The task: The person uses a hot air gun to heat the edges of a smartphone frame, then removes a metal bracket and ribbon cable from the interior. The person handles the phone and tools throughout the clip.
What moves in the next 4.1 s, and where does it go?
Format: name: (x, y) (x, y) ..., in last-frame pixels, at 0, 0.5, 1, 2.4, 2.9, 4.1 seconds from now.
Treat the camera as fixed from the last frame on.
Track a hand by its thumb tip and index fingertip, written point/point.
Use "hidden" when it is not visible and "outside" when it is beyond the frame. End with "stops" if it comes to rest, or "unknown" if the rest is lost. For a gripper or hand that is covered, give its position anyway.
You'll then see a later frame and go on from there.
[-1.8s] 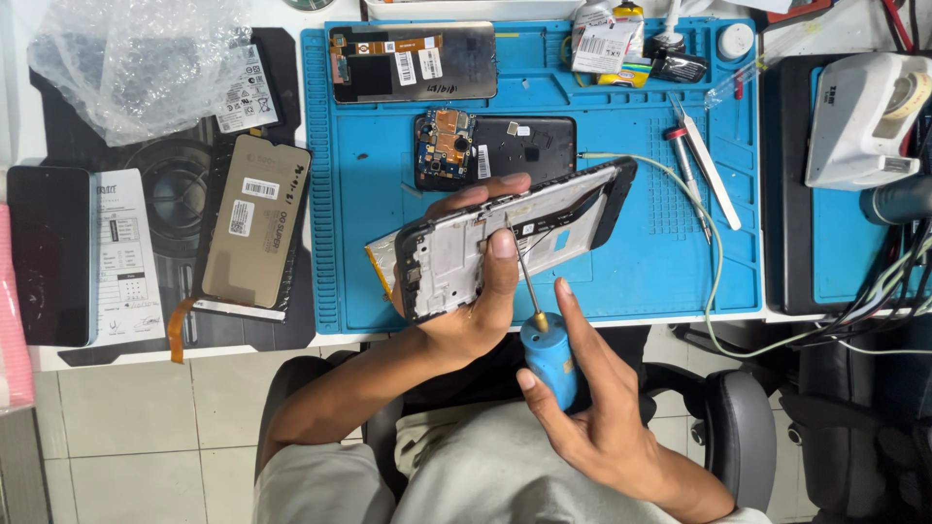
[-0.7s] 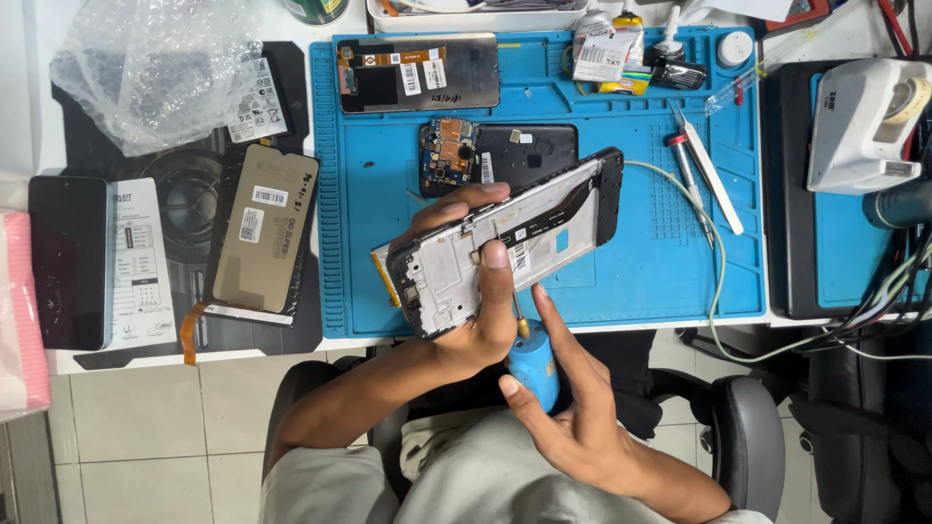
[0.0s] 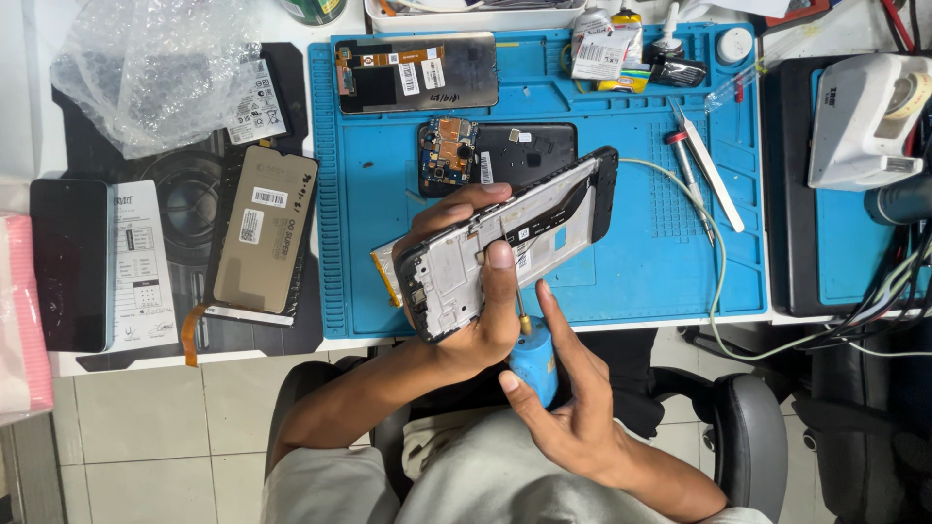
black and silver phone frame: (505, 242) (509, 240) (511, 244) (521, 245) (521, 244) (437, 225)
blue electric tool with metal tip: (533, 360) (533, 359) (539, 356) (540, 361) (541, 361) (612, 237)
left hand: (507, 248)/(461, 207) (509, 246)/(460, 208) (507, 252)/(457, 218) (513, 252)/(465, 215) (514, 252)/(471, 211) (469, 203)/(461, 153)
right hand: (508, 376)/(547, 289) (507, 370)/(549, 287) (513, 367)/(558, 283) (512, 375)/(552, 292) (512, 373)/(551, 290) (603, 257)/(604, 201)

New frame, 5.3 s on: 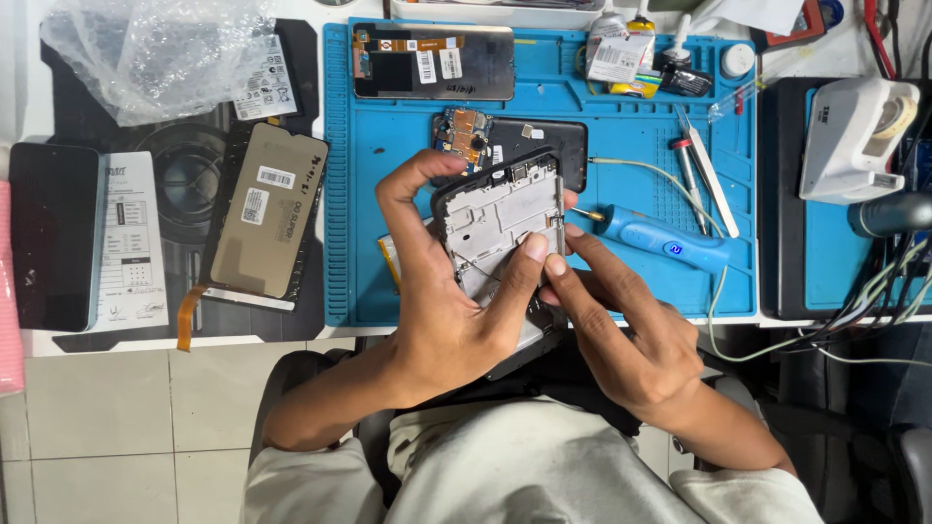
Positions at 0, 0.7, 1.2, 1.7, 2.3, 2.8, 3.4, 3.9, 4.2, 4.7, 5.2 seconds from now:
left hand: (537, 239)/(469, 178) (540, 243)/(460, 178) (549, 256)/(471, 190) (558, 250)/(479, 175) (553, 254)/(473, 187) (557, 249)/(478, 183) (555, 253)/(479, 184) (552, 253)/(475, 181) (556, 249)/(478, 183) (563, 242)/(488, 179) (559, 242)/(489, 172)
right hand: (555, 273)/(554, 252) (554, 279)/(562, 254) (569, 259)/(572, 201) (566, 265)/(574, 208) (567, 264)/(581, 208) (569, 261)/(572, 214) (562, 266)/(580, 209) (564, 270)/(578, 210) stops

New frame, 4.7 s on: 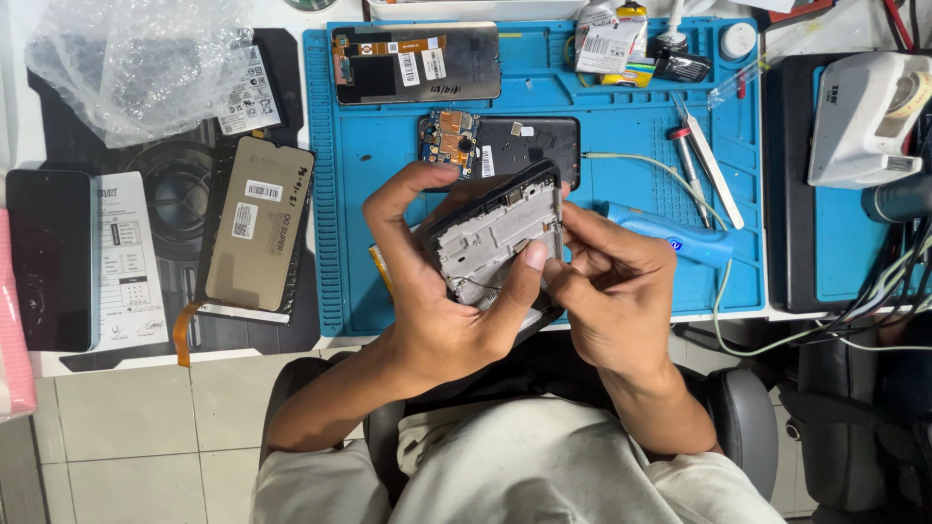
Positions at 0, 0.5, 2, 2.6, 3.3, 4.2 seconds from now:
right hand: (550, 264)/(557, 199) (548, 265)/(557, 203) (559, 281)/(564, 202) (554, 269)/(562, 210) (555, 282)/(565, 221) (554, 278)/(568, 215)

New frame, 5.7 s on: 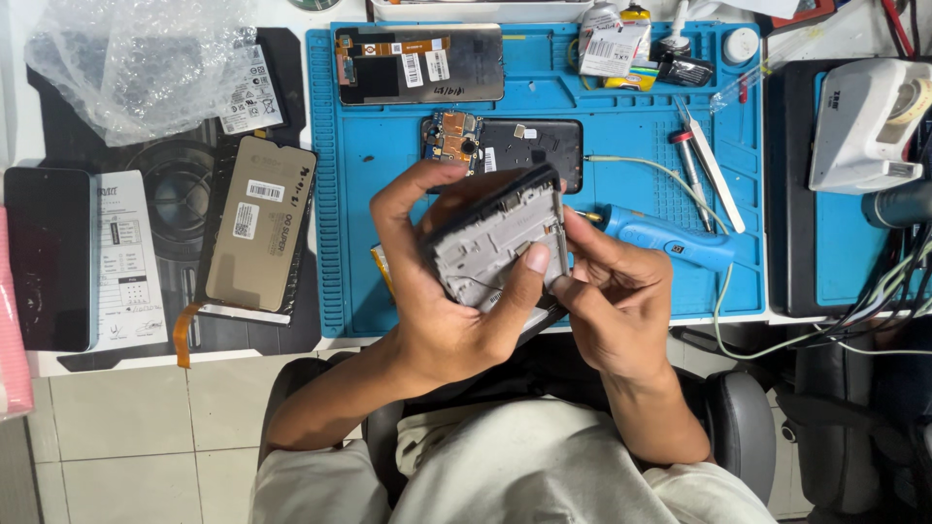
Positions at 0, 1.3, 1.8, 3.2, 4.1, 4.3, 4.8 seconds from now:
black and silver phone frame: (499, 247) (492, 248) (492, 248) (505, 247) (478, 243) stops
left hand: (538, 249)/(458, 178) (528, 244)/(448, 169) (529, 244)/(448, 173) (545, 253)/(474, 186) (516, 243)/(424, 193) (512, 234)/(426, 188) (512, 234)/(426, 188)
right hand: (559, 283)/(568, 217) (550, 284)/(566, 214) (555, 287)/(565, 210) (572, 267)/(586, 220) (507, 323)/(543, 240) (511, 340)/(554, 254) (505, 353)/(550, 260)

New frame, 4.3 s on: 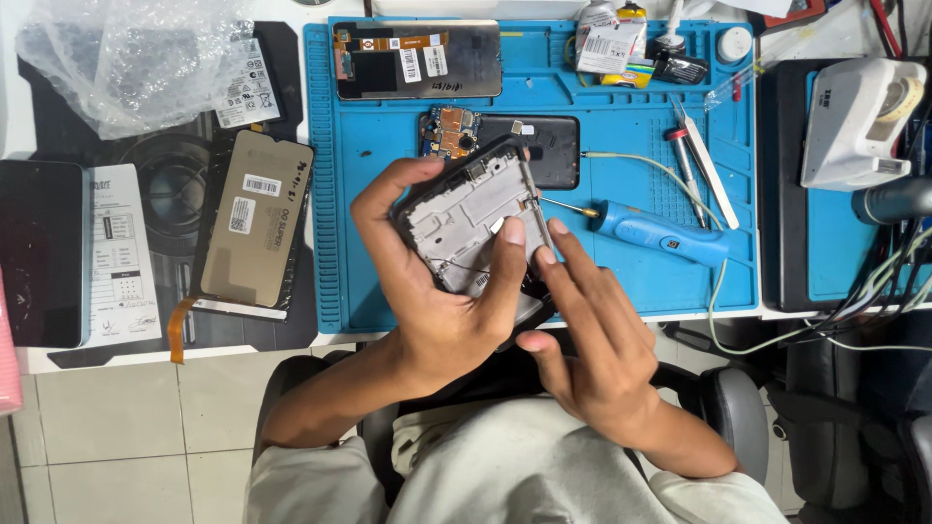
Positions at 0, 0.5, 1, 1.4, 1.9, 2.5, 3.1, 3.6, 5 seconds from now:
black and silver phone frame: (479, 233) (480, 233) (484, 232) (486, 240) (489, 231) (489, 233) (498, 236) (516, 247) (510, 238)
left hand: (513, 228)/(428, 181) (514, 227)/(428, 180) (519, 227)/(434, 175) (525, 235)/(438, 180) (550, 240)/(450, 174) (547, 245)/(450, 171) (561, 249)/(472, 163) (564, 258)/(483, 159) (570, 259)/(486, 159)
right hand: (512, 333)/(554, 248) (506, 346)/(550, 254) (514, 346)/(552, 265) (582, 263)/(578, 230) (558, 269)/(564, 235) (562, 281)/(571, 243) (567, 287)/(572, 244) (572, 287)/(579, 237) (582, 285)/(585, 242)

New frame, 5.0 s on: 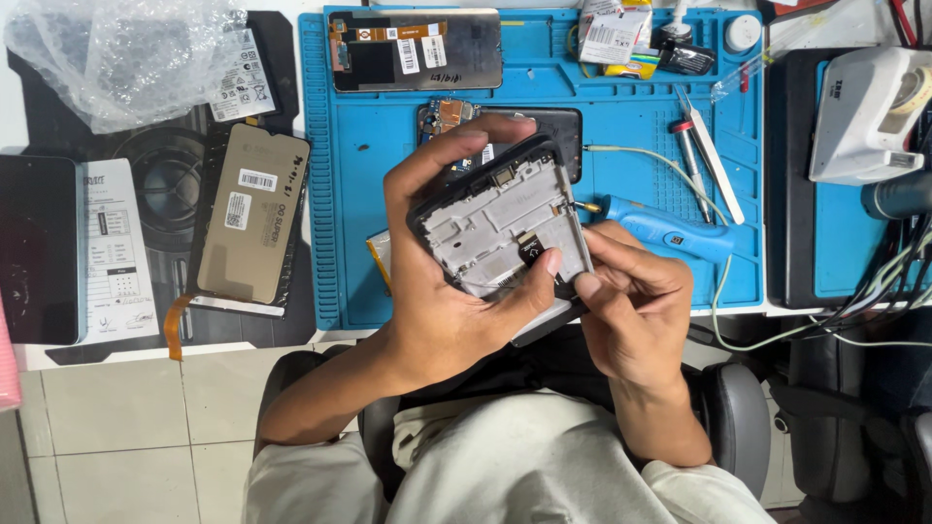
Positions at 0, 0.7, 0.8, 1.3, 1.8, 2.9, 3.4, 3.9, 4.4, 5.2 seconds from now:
black and silver phone frame: (504, 234) (504, 234) (505, 234) (507, 235) (516, 244) (505, 235) (491, 228) (478, 224) (486, 216) (455, 218)
left hand: (564, 255)/(475, 153) (565, 258)/(479, 154) (563, 256)/(477, 152) (564, 252)/(481, 152) (565, 258)/(492, 160) (558, 253)/(478, 153) (542, 236)/(467, 144) (521, 229)/(445, 137) (532, 237)/(448, 136) (505, 223)/(449, 139)
right hand: (578, 281)/(581, 237) (580, 285)/(580, 235) (578, 284)/(578, 233) (591, 300)/(583, 236) (582, 291)/(585, 239) (578, 280)/(584, 225) (584, 280)/(575, 262) (595, 244)/(595, 243) (594, 287)/(567, 251) (591, 224)/(596, 220)

